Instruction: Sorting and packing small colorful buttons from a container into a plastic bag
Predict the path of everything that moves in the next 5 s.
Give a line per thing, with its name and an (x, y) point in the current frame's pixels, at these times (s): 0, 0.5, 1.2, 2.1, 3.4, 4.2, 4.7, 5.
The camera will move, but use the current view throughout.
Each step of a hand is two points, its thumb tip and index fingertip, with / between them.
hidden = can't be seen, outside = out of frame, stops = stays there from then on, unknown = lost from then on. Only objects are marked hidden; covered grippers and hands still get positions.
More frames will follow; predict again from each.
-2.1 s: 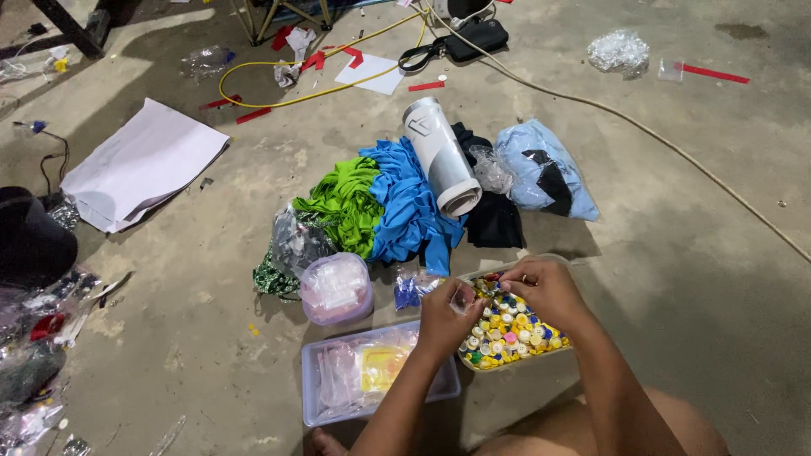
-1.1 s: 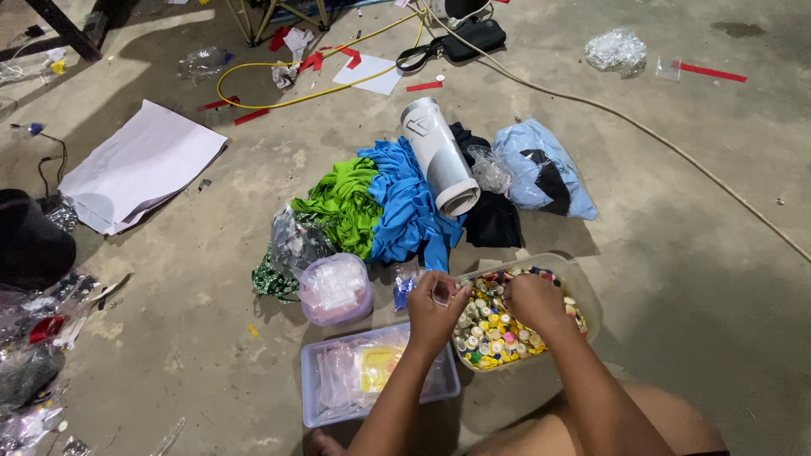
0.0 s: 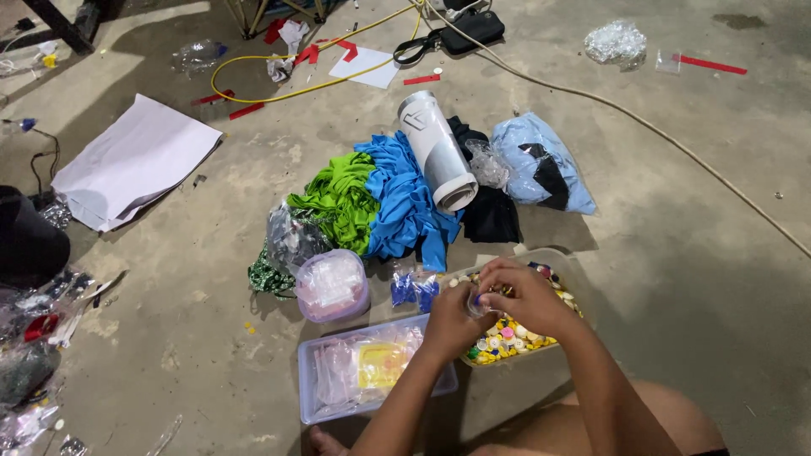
small clear plastic bag: (476, 303) (433, 284) (437, 287) (442, 289) (461, 299) (454, 294) (459, 294) (463, 302)
left hand: (499, 314)/(481, 304) (449, 292)/(436, 278) (455, 292)/(441, 282) (458, 295)/(445, 287) (470, 298)/(470, 291) (474, 294)/(462, 289) (478, 291)/(479, 291) (488, 302)/(482, 299)
right hand: (482, 300)/(480, 294) (479, 291)/(472, 279) (465, 291)/(462, 285) (483, 284)/(481, 283) (482, 274)/(471, 282) (490, 289)/(486, 278) (494, 283)/(480, 276) (478, 291)/(459, 289)

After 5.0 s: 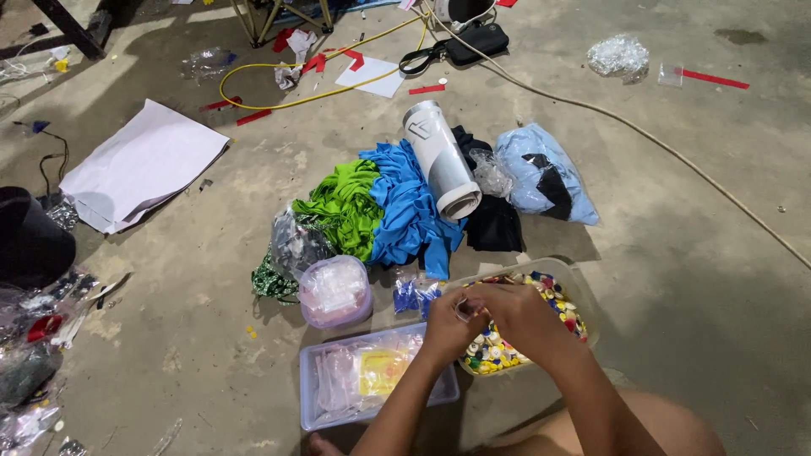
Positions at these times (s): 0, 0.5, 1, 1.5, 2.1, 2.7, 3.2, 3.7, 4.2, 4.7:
small clear plastic bag: (465, 309) (464, 307) (441, 293) (439, 292) (436, 292) (440, 294) (439, 293) (465, 305) (466, 307) (426, 285)
few dark blue buttons: hidden hidden hidden hidden (503, 311) hidden hidden (500, 295) hidden hidden
left hand: (491, 310)/(485, 307) (489, 310)/(483, 305) (466, 298)/(448, 283) (463, 291)/(448, 286) (460, 289)/(445, 288) (461, 292)/(448, 291) (461, 292)/(447, 290) (479, 312)/(463, 304) (486, 309)/(469, 307) (447, 276)/(434, 274)
right hand: (481, 298)/(462, 296) (494, 281)/(484, 273) (487, 332)/(486, 329) (502, 318)/(502, 316) (505, 301)/(499, 299) (470, 334)/(470, 324) (468, 324)/(467, 324) (500, 282)/(489, 282) (480, 285)/(466, 266) (466, 318)/(465, 313)

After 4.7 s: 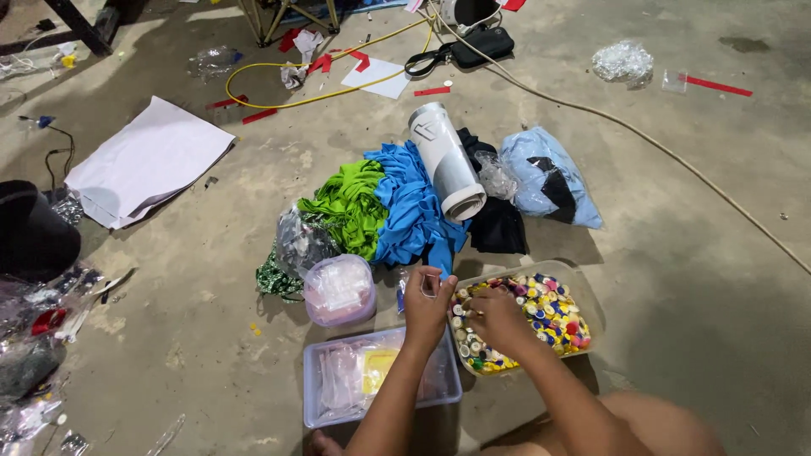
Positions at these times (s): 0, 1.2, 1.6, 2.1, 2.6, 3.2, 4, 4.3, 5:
small clear plastic bag: (431, 285) (440, 284) stops
left hand: (452, 277)/(439, 275) (460, 282)/(450, 270) (467, 286)/(457, 271) (471, 289)/(461, 273) (462, 285)/(453, 271) stops
right hand: (469, 319)/(469, 314) (467, 317)/(463, 306) (458, 314)/(464, 315) (456, 314)/(467, 320) (488, 284)/(483, 288) (456, 319)/(464, 321) (455, 318)/(459, 315) (483, 289)/(487, 283) (468, 289)/(465, 292)

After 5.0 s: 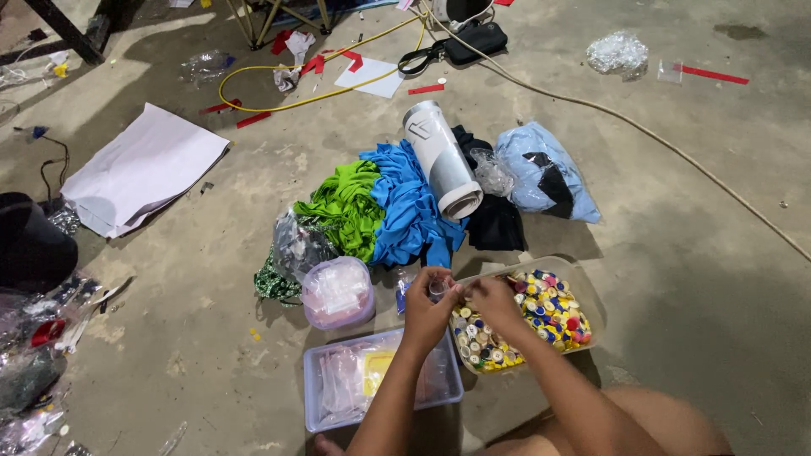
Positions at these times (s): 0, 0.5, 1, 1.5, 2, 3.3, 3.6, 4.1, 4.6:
small clear plastic bag: (438, 290) (436, 288) (438, 289) (440, 290) (446, 293) (488, 316) (498, 321) (474, 310) (471, 305)
few dark blue buttons: hidden hidden hidden (488, 292) (523, 301) (493, 322) (500, 330) hidden hidden
left hand: (459, 287)/(450, 275) (457, 286)/(447, 275) (459, 287)/(449, 274) (461, 290)/(450, 275) (468, 294)/(458, 278) (509, 320)/(500, 307) (510, 326)/(503, 309) (494, 309)/(483, 295) (491, 305)/(481, 274)
right hand: (466, 289)/(463, 292) (481, 316)/(483, 317) (478, 324)/(479, 325) (487, 294)/(486, 292) (517, 270)/(511, 272) (531, 276)/(501, 271) (537, 257)/(526, 268) (476, 320)/(490, 312) (480, 296)/(473, 289)

